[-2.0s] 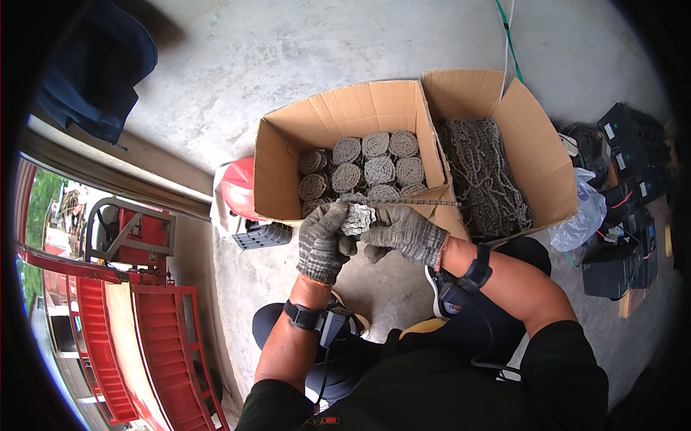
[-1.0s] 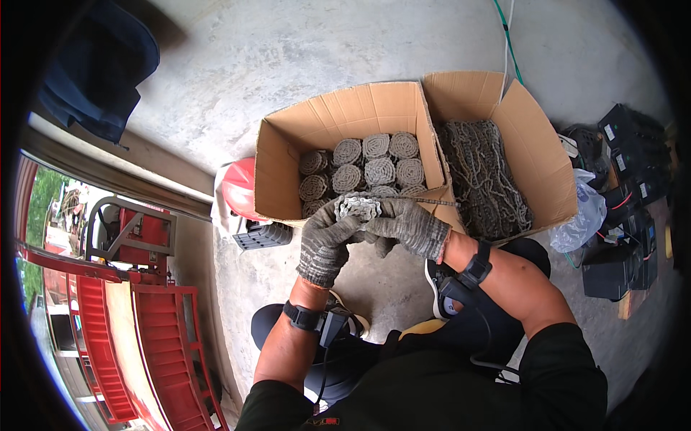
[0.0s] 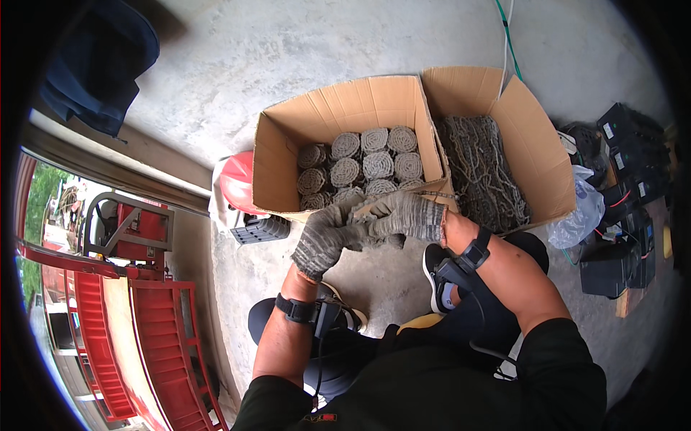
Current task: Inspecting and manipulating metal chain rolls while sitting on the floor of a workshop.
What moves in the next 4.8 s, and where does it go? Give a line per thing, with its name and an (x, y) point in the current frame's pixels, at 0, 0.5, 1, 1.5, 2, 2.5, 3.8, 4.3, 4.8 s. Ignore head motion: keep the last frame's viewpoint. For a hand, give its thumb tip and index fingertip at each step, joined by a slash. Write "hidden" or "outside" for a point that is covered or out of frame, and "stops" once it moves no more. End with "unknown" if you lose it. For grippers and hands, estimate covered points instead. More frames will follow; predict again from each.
coiled metal roller chain: (360, 219) (361, 212) (364, 208) (363, 216) (363, 229) (350, 235) (347, 180) (337, 173) (328, 216)
left hand: (365, 229)/(361, 201) (357, 216)/(354, 194) (351, 213)/(348, 193) (353, 219)/(346, 196) (357, 223)/(353, 201) (347, 224)/(344, 199) (341, 173)/(325, 152) (328, 170)/(319, 147) (325, 212)/(331, 196)
right hand: (366, 229)/(362, 227) (365, 217)/(361, 216) (367, 205)/(370, 208) (366, 220)/(371, 221) (360, 235)/(352, 224) (367, 213)/(367, 197) (359, 194)/(363, 191) (343, 184)/(353, 192) (334, 227)/(337, 224)

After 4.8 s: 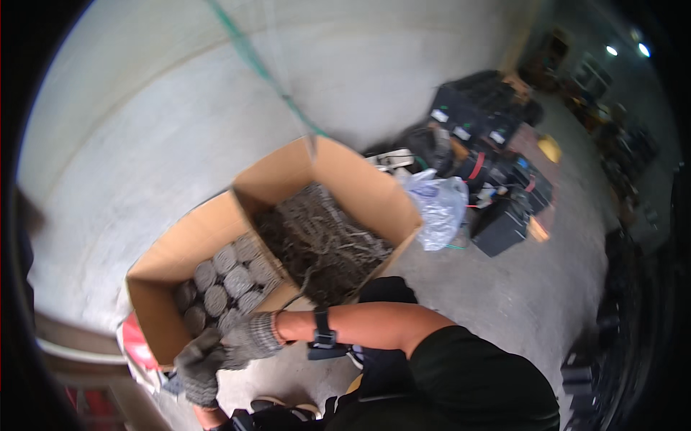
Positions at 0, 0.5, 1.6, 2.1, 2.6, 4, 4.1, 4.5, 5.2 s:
coiled metal roller chain: (219, 353) (281, 345) (231, 334) (231, 333) (229, 334) (261, 358) (256, 355) (235, 351) (231, 345)
left hand: (216, 351)/(212, 336) (282, 357)/(273, 355) (225, 338)/(223, 331) (221, 336)/(223, 335) (219, 335)/(224, 343) (256, 353)/(251, 339) (251, 352)/(246, 338) (224, 346)/(218, 334) (220, 340)/(212, 326)
right hand: (228, 361)/(230, 356) (293, 344)/(287, 335) (253, 327)/(252, 318) (253, 328)/(255, 321) (246, 328)/(253, 327) (267, 352)/(263, 339) (264, 344)/(258, 331) (253, 322)/(258, 317) (247, 321)/(250, 311)

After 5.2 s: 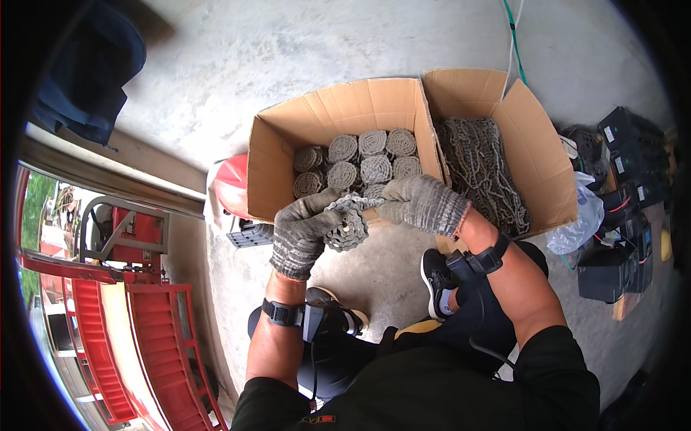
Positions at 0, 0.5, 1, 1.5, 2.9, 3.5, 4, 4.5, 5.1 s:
coiled metal roller chain: (347, 225) (347, 221) (351, 217) (359, 246) (361, 212) (367, 231) (360, 219) (360, 216) (352, 209)
left hand: (338, 215)/(334, 197) (337, 210)/(334, 193) (338, 209)/(335, 191) (358, 237)/(359, 222) (341, 210)/(335, 190) (368, 226)/(368, 215) (348, 208)/(350, 201) (341, 203)/(347, 204) (328, 202)/(339, 201)
right hand: (381, 208)/(387, 200) (363, 222)/(373, 230) (359, 228)/(358, 228) (372, 252)/(359, 229) (354, 232)/(344, 208) (374, 243)/(376, 224) (367, 227)/(375, 224) (362, 225)/(369, 221) (357, 219)/(352, 217)

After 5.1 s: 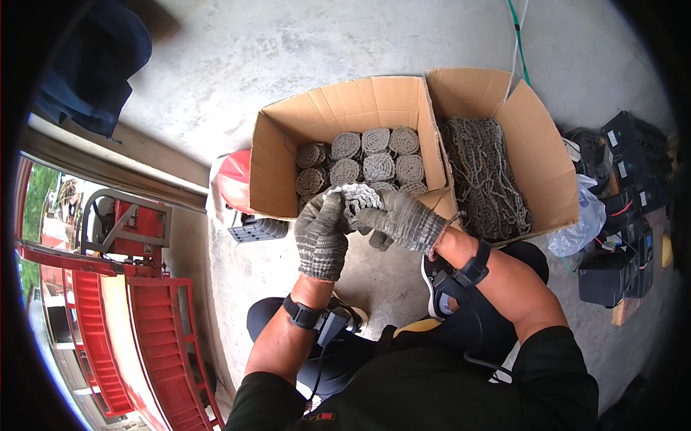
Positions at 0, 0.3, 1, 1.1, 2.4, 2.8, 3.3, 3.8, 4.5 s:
coiled metal roller chain: (355, 205) (368, 212) (354, 210) (354, 209) (360, 202) (365, 194) (366, 195) (364, 197) (366, 205)
left hand: (331, 196)/(342, 196) (345, 203)/(353, 205) (340, 196)/(343, 206) (339, 196)/(342, 206) (343, 201)/(350, 208) (354, 212)/(356, 215) (356, 216)/(358, 216) (354, 217)/(355, 194) (354, 214)/(355, 205)
right hand: (359, 214)/(354, 212) (374, 213)/(376, 217) (366, 221)/(371, 221) (366, 220)/(369, 221) (368, 221)/(372, 221) (373, 210)/(371, 208) (377, 212)/(371, 209) (377, 218)/(379, 218) (376, 221)/(380, 221)

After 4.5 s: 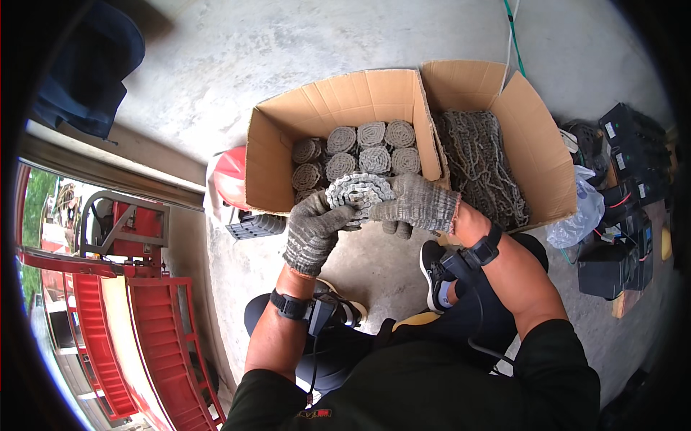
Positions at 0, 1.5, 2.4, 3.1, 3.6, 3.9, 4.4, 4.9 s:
coiled metal roller chain: (360, 198) (348, 208) (347, 210) (332, 199) (337, 196) (339, 194) (345, 194) (346, 191)
left hand: (348, 207)/(349, 198) (333, 196)/(340, 195) (334, 199)/(339, 195) (308, 187)/(318, 184) (314, 187)/(322, 183) (315, 185)/(325, 184) (322, 185)/(335, 183) (321, 188)/(330, 171)
right hand: (371, 214)/(375, 214) (366, 210)/(372, 215) (378, 185)/(384, 196) (363, 207)/(363, 217) (353, 216)/(356, 220) (351, 221)/(360, 226) (347, 222)/(348, 232) (345, 217)/(347, 230)

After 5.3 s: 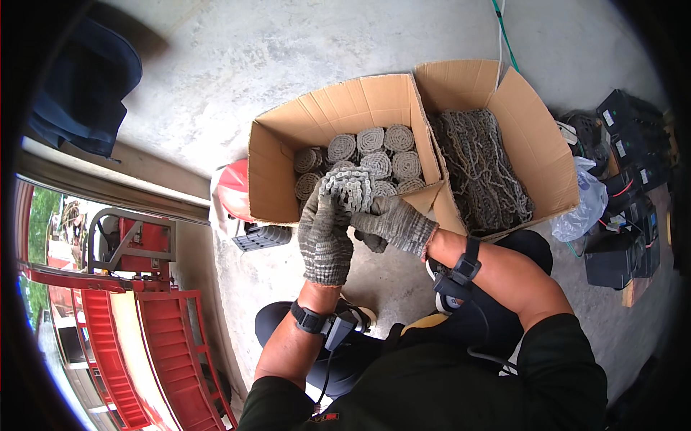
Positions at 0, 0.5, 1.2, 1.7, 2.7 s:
coiled metal roller chain: (347, 191) (374, 237) (362, 219) (355, 215) (360, 208)
left hand: (322, 196)/(332, 176) (363, 226)/(365, 211) (337, 206)/(342, 191) (326, 201)/(331, 187) (327, 200)/(338, 184)
right hand: (350, 220)/(357, 230) (390, 240)/(390, 221) (383, 212)/(390, 215) (378, 214)/(383, 218) (365, 213)/(367, 206)

